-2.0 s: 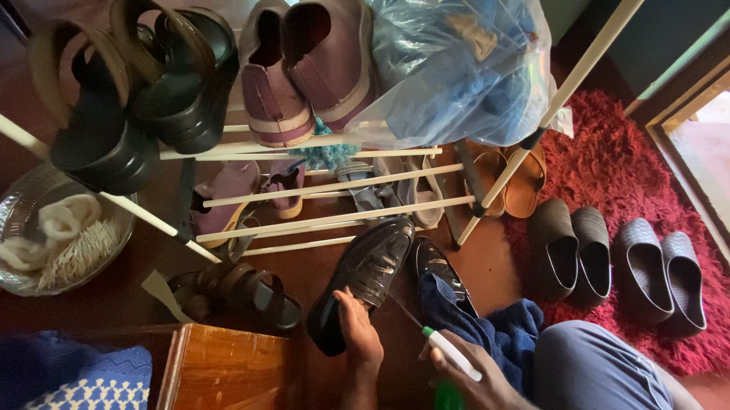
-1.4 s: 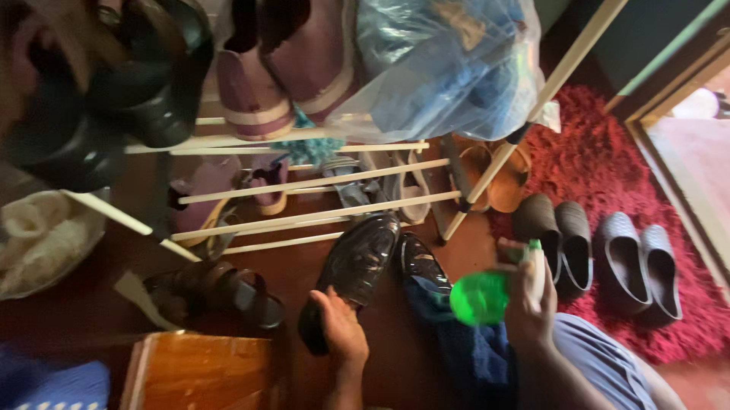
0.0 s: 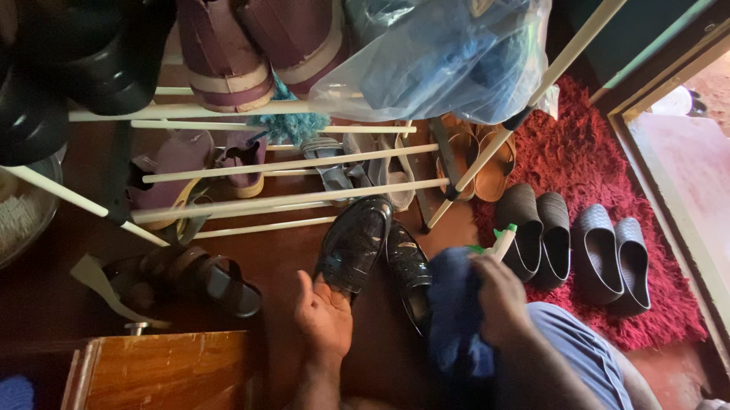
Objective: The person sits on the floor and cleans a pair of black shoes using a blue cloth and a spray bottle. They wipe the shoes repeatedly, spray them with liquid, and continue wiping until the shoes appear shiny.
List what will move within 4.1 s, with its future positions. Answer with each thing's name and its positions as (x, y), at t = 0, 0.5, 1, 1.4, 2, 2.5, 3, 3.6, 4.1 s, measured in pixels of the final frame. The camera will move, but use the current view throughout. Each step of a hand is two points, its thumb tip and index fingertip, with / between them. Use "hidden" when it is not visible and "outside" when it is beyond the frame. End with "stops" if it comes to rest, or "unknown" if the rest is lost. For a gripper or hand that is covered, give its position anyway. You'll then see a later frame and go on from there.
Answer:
glossy black loafer: (349, 256) (377, 258) (374, 257) (374, 260) (372, 258) (375, 256) (365, 262) (369, 275) (363, 275)
blue cloth: (456, 310) (458, 302) (457, 313) (453, 316) (457, 316) (451, 319) (460, 315) (445, 337) (455, 336)
left hand: (292, 274)/(338, 258) (332, 274)/(375, 276) (338, 288)/(361, 273) (320, 288)/(372, 276) (311, 287)/(379, 273) (315, 288)/(379, 275) (315, 282)/(381, 272) (309, 292)/(365, 280) (329, 289)/(366, 274)
right hand: (471, 280)/(461, 260) (382, 291)/(385, 264) (374, 319)/(371, 290) (376, 326)/(357, 294) (367, 316)/(355, 280) (364, 321)/(338, 282) (377, 306)/(358, 272) (361, 330)/(350, 304) (375, 307)/(378, 272)

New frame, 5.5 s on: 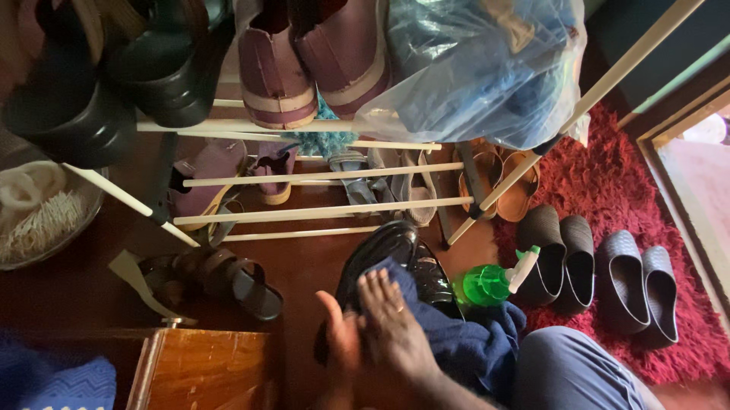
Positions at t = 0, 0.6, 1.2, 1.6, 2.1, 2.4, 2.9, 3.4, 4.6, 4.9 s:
glossy black loafer: (363, 268) (361, 272) (370, 281) (382, 288) (378, 292) (376, 289) (373, 280) (378, 286) (374, 278) (383, 274)
blue cloth: (462, 336) (471, 337) (475, 336) (487, 332) (489, 328) (490, 326) (477, 324) (491, 323) (481, 329) (490, 334)
left hand: (324, 299)/(375, 289) (319, 296)/(384, 281) (331, 297)/(387, 285) (398, 315)/(396, 298) (335, 297)/(397, 286) (335, 295)/(394, 277) (380, 313)/(375, 285) (341, 286)/(393, 271) (320, 280)/(381, 263) (343, 285)/(385, 279)
right hand: (369, 324)/(364, 281) (375, 298)/(373, 256) (389, 308)/(382, 290) (413, 276)/(408, 261) (429, 265)/(419, 256) (434, 274)/(418, 257) (390, 313)/(379, 289) (423, 271)/(415, 256) (406, 302)/(406, 293) (408, 295)/(406, 282)

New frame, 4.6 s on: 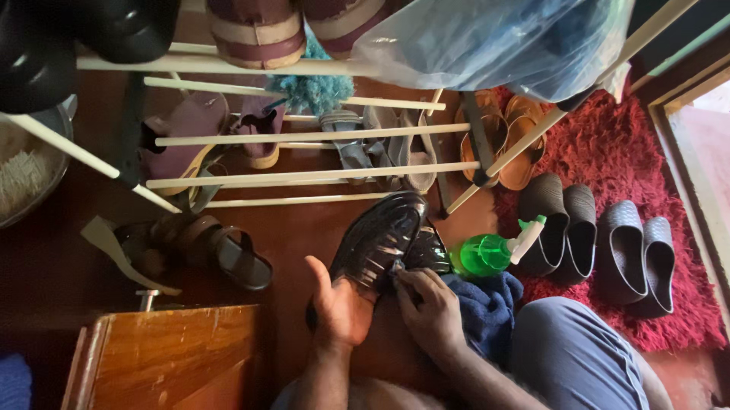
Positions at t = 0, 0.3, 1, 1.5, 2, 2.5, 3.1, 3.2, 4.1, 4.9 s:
glossy black loafer: (367, 253) (377, 250) (378, 264) (368, 251) (358, 264) (377, 263) (365, 259) (363, 259) (362, 272) (362, 272)
blue cloth: (479, 310) (489, 316) (471, 317) (467, 311) (467, 322) (484, 321) (485, 315) (483, 315) (470, 319) (468, 315)
left hand: (308, 254)/(375, 237) (333, 260)/(378, 255) (355, 267)/(398, 260) (325, 268)/(379, 264) (329, 266)/(366, 260) (354, 270)/(374, 262) (361, 280)/(367, 272) (368, 282)/(377, 278) (374, 296)/(380, 285) (376, 296)/(382, 280)
right hand: (400, 280)/(400, 270) (403, 273)/(401, 259) (392, 295)/(385, 277) (361, 294)/(365, 263) (359, 292)/(369, 261) (401, 278)/(401, 266) (399, 257)/(397, 241) (391, 264)/(388, 245) (362, 293)/(373, 278) (374, 297)/(386, 273)

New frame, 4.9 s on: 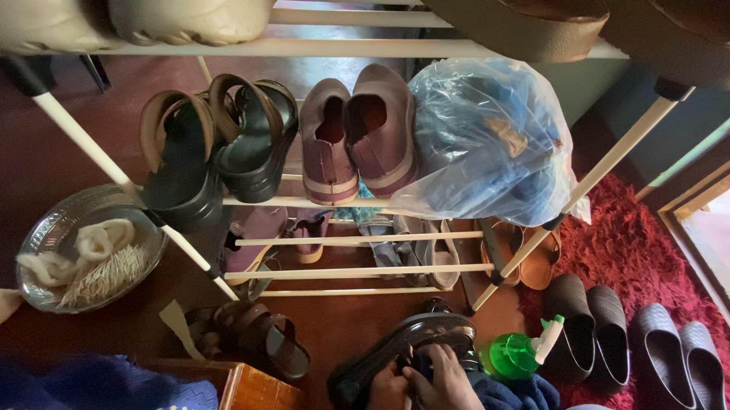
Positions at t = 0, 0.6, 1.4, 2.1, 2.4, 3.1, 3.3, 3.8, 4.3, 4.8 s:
blue cloth: (502, 393) (511, 394) (517, 392) (506, 391) (501, 391) (501, 391) (495, 386) (495, 382) (497, 398) (506, 393)
left hand: (412, 373)/(416, 356) (392, 350)/(413, 347) (384, 332)/(414, 331) (379, 332)/(412, 328) (394, 342)/(407, 324) (365, 340)/(399, 334) (359, 335)/(389, 325) (365, 334)/(392, 327) (369, 335)/(403, 331) (364, 332)/(403, 324)
right hand: (410, 372)/(420, 348) (422, 362)/(429, 351) (443, 354)/(438, 339) (413, 368)/(414, 339) (414, 354)/(426, 330) (405, 371)/(414, 346) (392, 373)/(412, 348) (397, 356)/(410, 332) (407, 347)/(419, 326) (407, 365)/(409, 341)

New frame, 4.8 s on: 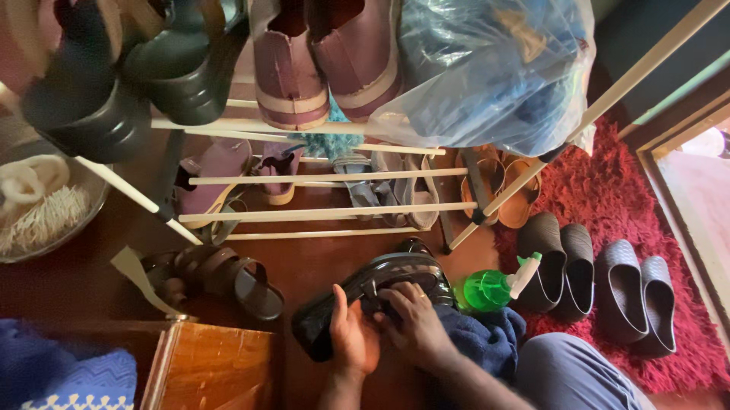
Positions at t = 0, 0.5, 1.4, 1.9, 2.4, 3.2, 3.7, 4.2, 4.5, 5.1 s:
glossy black loafer: (370, 294) (374, 290) (371, 293) (372, 284) (372, 286) (366, 290) (362, 289) (362, 301) stops
blue cloth: (477, 342) (484, 329) (483, 331) (487, 335) (479, 335) (490, 329) (474, 341) (477, 322) (477, 341) (478, 327)
left hand: (334, 286)/(375, 277) (336, 283)/(384, 275) (340, 281)/(384, 275) (357, 277)/(372, 264) (369, 284)/(390, 279) (356, 291)/(371, 279) (361, 288)/(378, 276) (394, 315)/(399, 298) (399, 307)/(395, 284) (405, 314)/(410, 295)
right hand: (378, 318)/(381, 294) (418, 321)/(399, 302) (410, 320)/(386, 306) (434, 306)/(416, 287) (393, 310)/(382, 280) (429, 276)/(413, 249) (442, 263)/(441, 251) (377, 304)/(361, 282) (427, 269)/(431, 243) (382, 309)/(374, 283)

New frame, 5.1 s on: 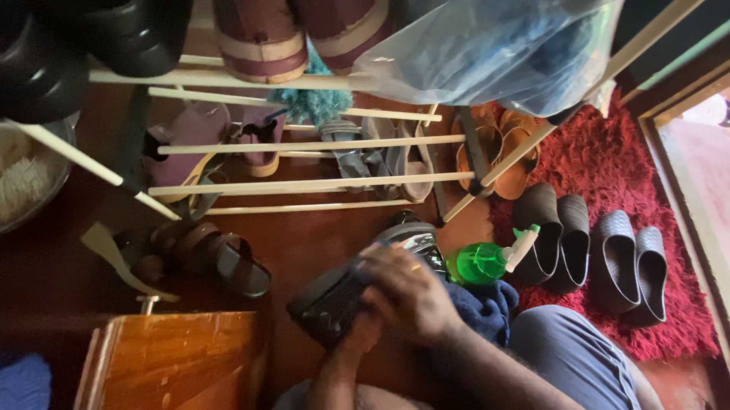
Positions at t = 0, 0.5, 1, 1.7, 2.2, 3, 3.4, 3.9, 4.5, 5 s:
glossy black loafer: (351, 287) (350, 277) (354, 286) (355, 286) (349, 266) (353, 262) (346, 258) (335, 259) (332, 251) (332, 251)
blue cloth: (473, 312) (448, 307) (471, 306) (475, 309) (463, 320) (441, 328) (441, 328) (441, 328) (441, 328) (426, 315)
green spray bottle: (489, 260) (489, 260) (489, 260) (489, 260) (489, 260) (483, 260) (485, 259) (505, 258) (496, 301) (495, 306)
left hand: (396, 295)/(401, 275) (399, 292)/(401, 269) (404, 306)/(397, 272) (402, 302)/(392, 265) (370, 273)/(370, 249) (369, 278)/(369, 256) (353, 267)/(357, 256) (334, 255)/(346, 249) (384, 285)/(362, 296) (388, 284)/(382, 288)
right hand: (372, 291)/(364, 264) (348, 325)/(332, 291) (381, 278)/(374, 243) (380, 281)/(372, 238) (429, 285)/(421, 259) (495, 270)/(515, 241) (480, 267)/(526, 233) (527, 244)/(533, 227) (547, 259)/(507, 249) (550, 257)/(511, 249)

